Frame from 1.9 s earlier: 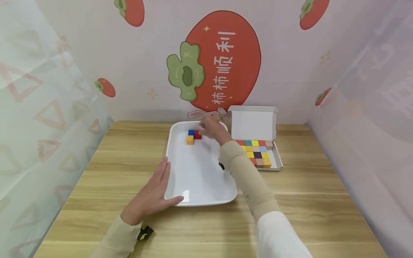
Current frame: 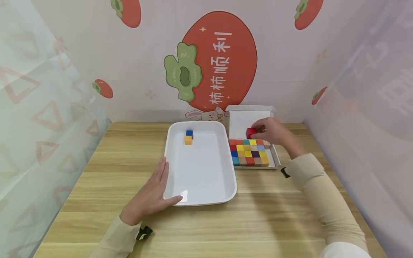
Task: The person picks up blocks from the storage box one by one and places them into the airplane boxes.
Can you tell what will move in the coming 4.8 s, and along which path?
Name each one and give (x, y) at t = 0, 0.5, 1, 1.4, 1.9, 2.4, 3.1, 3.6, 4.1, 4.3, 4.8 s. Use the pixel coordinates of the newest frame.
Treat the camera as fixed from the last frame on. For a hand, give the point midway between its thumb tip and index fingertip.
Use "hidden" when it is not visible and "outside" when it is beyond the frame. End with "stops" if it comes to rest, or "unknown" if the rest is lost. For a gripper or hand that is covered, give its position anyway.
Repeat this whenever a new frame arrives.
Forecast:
red cube block: (250, 133) (269, 142) (270, 146) stops
orange cube block: (188, 140) (188, 140) (188, 140) (188, 140) (188, 140) (188, 140) (188, 140) (188, 140) (188, 142) (188, 143) (203, 132)
right hand: (251, 135) (271, 144) (271, 148) (269, 149) (263, 144) (220, 137) (190, 140) (188, 141) (188, 143) (188, 142) (203, 133)

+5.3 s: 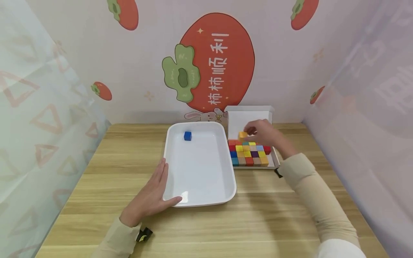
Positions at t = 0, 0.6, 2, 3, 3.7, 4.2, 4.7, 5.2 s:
orange cube block: (243, 136) (271, 150) hidden (268, 152) stops
blue cube block: (188, 136) (188, 136) (188, 136) (187, 136) (186, 127) (214, 135) (259, 146) (272, 159)
right hand: (244, 138) (273, 151) (228, 141) (189, 137) (186, 125) (217, 135) (264, 147) (277, 160)

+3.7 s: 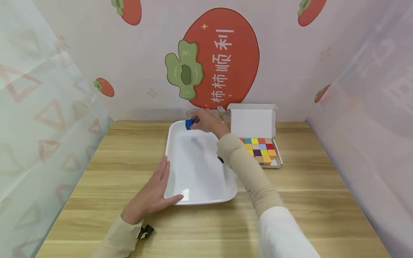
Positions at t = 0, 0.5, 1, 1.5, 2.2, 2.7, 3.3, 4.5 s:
blue cube block: (189, 125) (218, 134) (265, 146) (277, 160) (279, 162) (285, 158) stops
white cardboard box of colored blocks: (254, 144) (254, 144) (254, 144) (254, 144) (254, 144) (254, 144) (254, 144) (273, 132)
right hand: (189, 123) (220, 134) (267, 146) (280, 159) (279, 163) (278, 162) (273, 159) (288, 147)

